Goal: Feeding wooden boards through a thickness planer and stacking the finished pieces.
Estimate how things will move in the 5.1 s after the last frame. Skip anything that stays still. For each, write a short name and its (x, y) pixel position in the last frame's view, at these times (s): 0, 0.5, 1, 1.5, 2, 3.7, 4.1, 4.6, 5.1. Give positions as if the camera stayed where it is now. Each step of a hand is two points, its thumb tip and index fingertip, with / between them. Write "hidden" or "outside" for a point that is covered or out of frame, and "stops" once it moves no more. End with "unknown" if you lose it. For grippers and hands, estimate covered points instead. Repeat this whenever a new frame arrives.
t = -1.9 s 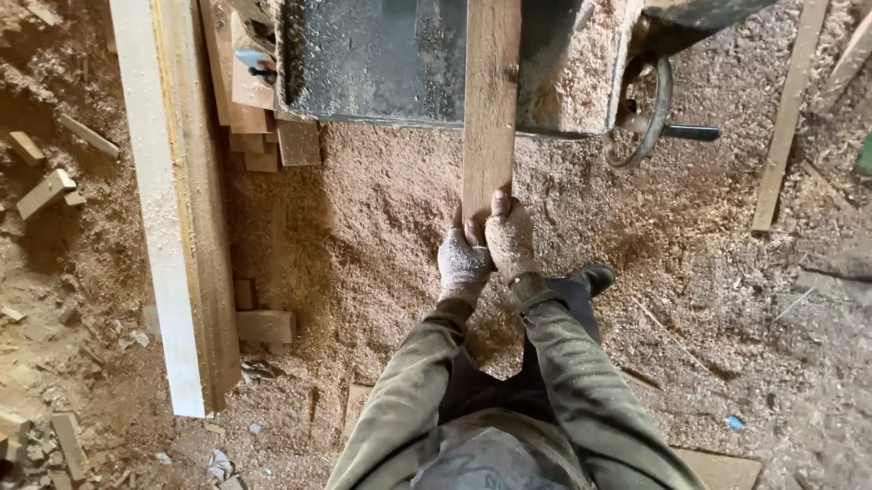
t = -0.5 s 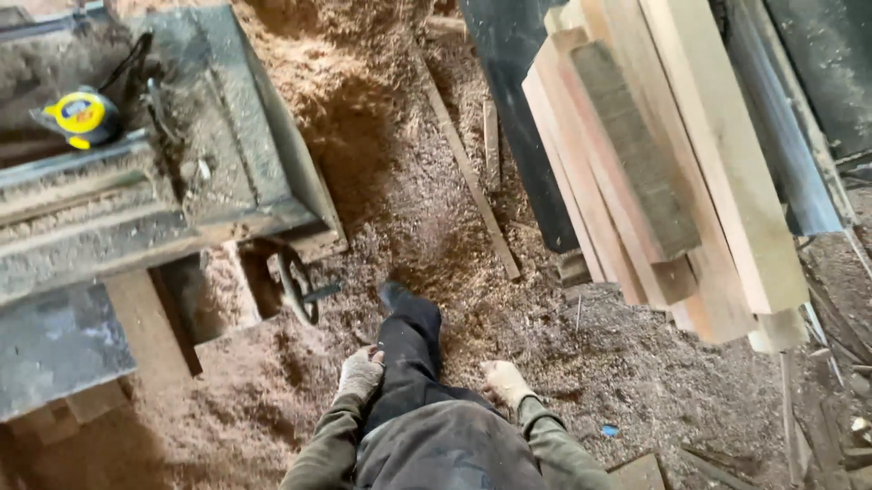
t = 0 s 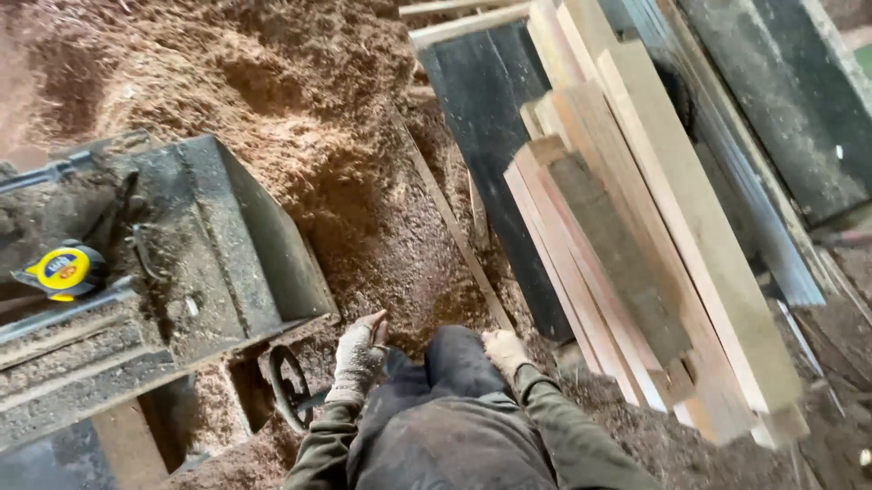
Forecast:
long reddish wooden board: (129, 446) (129, 446) (129, 446) (129, 446) (72, 129) (162, 48) (314, 81) (420, 154) (658, 203)
left hand: (384, 322)/(383, 309) (250, 173)/(227, 157) (210, 131)/(179, 130) (212, 129)/(186, 131) (171, 104)/(152, 112) (186, 117)/(173, 124) (201, 120)/(171, 116) (450, 183)/(444, 203) (573, 272)/(565, 267)
right hand: (492, 325)/(486, 334) (410, 244)/(417, 255) (282, 137)/(290, 146) (122, 131)/(133, 125) (39, 125)/(47, 134) (175, 54)/(184, 53) (320, 74)/(312, 63) (464, 268)/(489, 209) (674, 303)/(702, 250)

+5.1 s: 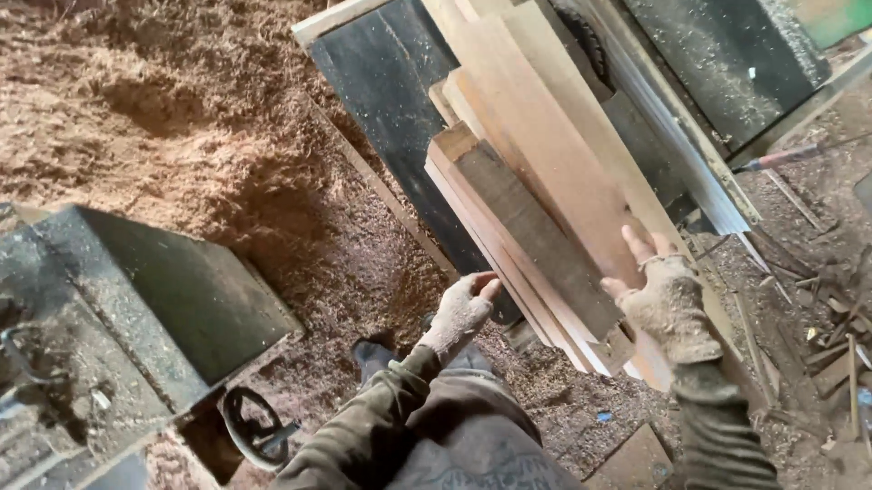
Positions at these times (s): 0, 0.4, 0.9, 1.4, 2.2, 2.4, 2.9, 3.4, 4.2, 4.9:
short weathered wooden board: (540, 241) (540, 241) (528, 240) (330, 350) outside outside outside outside outside outside
left hand: (502, 280)/(496, 272) (535, 263)/(504, 247) (543, 254)/(509, 241) (345, 420)/(327, 401) outside outside outside outside outside outside
right hand: (604, 289)/(622, 230) (602, 264)/(616, 230) (561, 275)/(571, 240) (348, 399)/(341, 370) outside outside outside outside outside outside

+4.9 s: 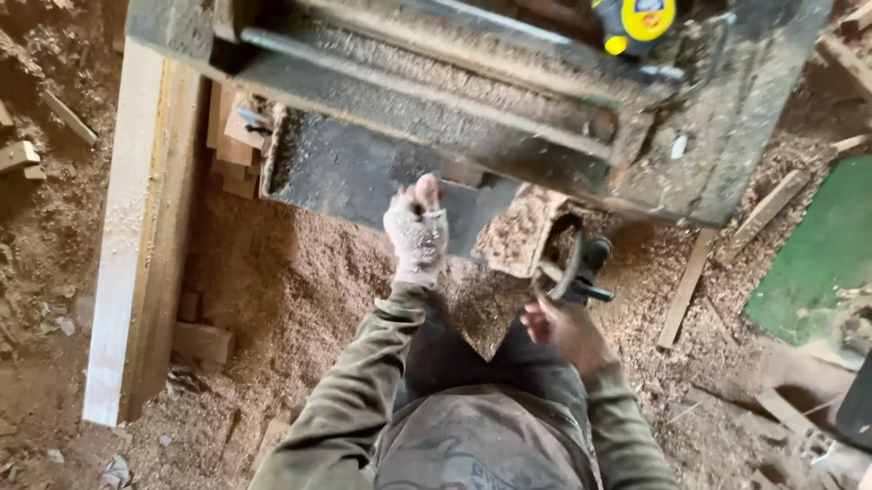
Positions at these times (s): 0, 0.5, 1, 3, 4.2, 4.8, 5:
short weathered wooden board: (461, 173) (461, 173) (461, 173) outside outside outside outside
left hand: (432, 181)/(441, 204) outside outside outside outside (849, 423)/(834, 399) (846, 482)/(822, 425)
right hand: (541, 290)/(526, 308) (829, 123)/(809, 133) outside outside outside outside outside

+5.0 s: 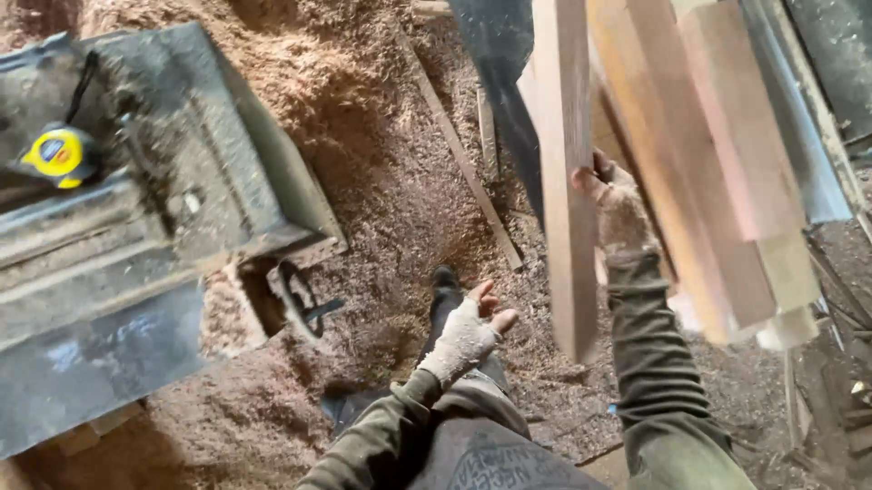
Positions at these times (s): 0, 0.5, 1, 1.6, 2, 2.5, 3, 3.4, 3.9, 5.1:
thick rough-sawn brown board: (567, 163) (287, 404) (218, 436) (180, 373) (174, 365) (193, 344) (178, 339) (172, 334) (91, 334) outside
left hand: (511, 315)/(488, 284) outside outside (228, 455)/(253, 459) (205, 440)/(232, 439) (196, 413)/(218, 415) (169, 399)/(193, 398) (169, 475)/(197, 472) (94, 344)/(84, 338) (35, 53)/(8, 46)
right hand: (563, 167)/(576, 143) (277, 388)/(262, 379) (237, 450)/(231, 426) outside (175, 442)/(179, 451) (240, 403)/(261, 415) (228, 419)/(238, 405) (205, 356)/(210, 380) (179, 343)/(192, 362) (58, 23)/(70, 21)

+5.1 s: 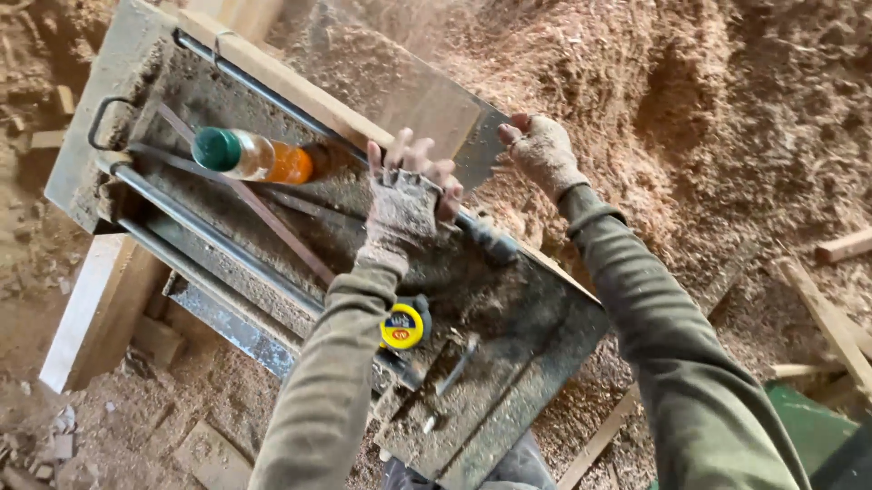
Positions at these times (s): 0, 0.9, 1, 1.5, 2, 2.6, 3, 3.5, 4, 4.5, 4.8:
thick rough-sawn brown board: (433, 125) (449, 100) (454, 91) (457, 75) (470, 65) (499, 46) (786, 80) outside outside outside outside
left hand: (457, 187)/(447, 165) (455, 190)/(445, 167) (454, 190)/(444, 169) (458, 191)/(446, 166) (458, 192)/(447, 167) (458, 189)/(447, 165) (462, 195)/(457, 164) (584, 437)/(585, 379) outside outside outside
right hand: (502, 128)/(512, 120) (484, 71)/(488, 59) (490, 66)/(493, 49) (463, 73)/(480, 74) (455, 94)/(468, 96) (509, 39)/(513, 44) outside outside outside outside outside

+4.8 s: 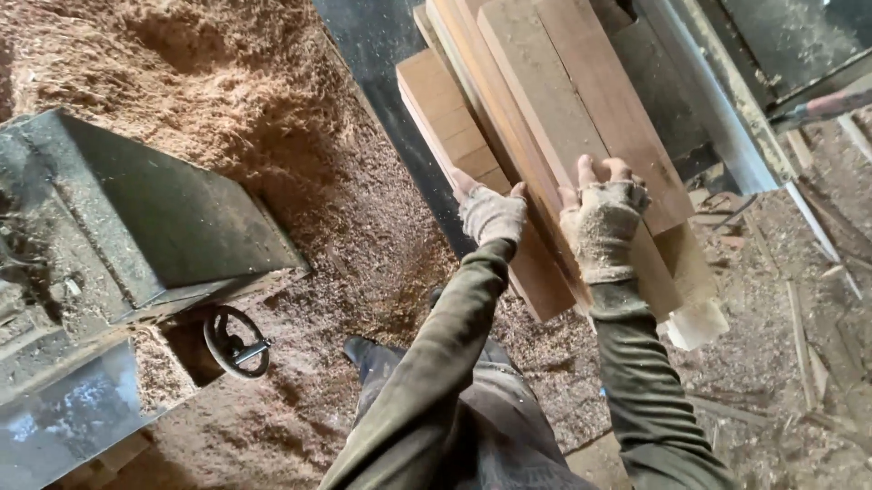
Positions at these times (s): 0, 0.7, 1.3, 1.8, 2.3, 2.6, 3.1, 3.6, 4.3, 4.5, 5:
thick rough-sawn brown board: (572, 143) (570, 190) hidden hidden hidden hidden hidden hidden hidden hidden hidden
tan board with saw marks: (482, 180) (357, 321) outside (116, 477) (126, 433) (107, 432) (146, 389) (140, 383) (113, 385) stops
left hand: (523, 187)/(454, 173) (370, 358)/(320, 297) outside outside outside (164, 487)/(188, 480) (131, 469)/(157, 466) (121, 441)/(154, 446) outside (205, 477)/(224, 478) outside
right hand: (564, 191)/(585, 161) (341, 315)/(370, 311) outside outside outside outside (242, 465)/(239, 450) (210, 451)/(207, 437) (147, 421)/(161, 437) (150, 417)/(173, 422) (119, 293)/(125, 310)

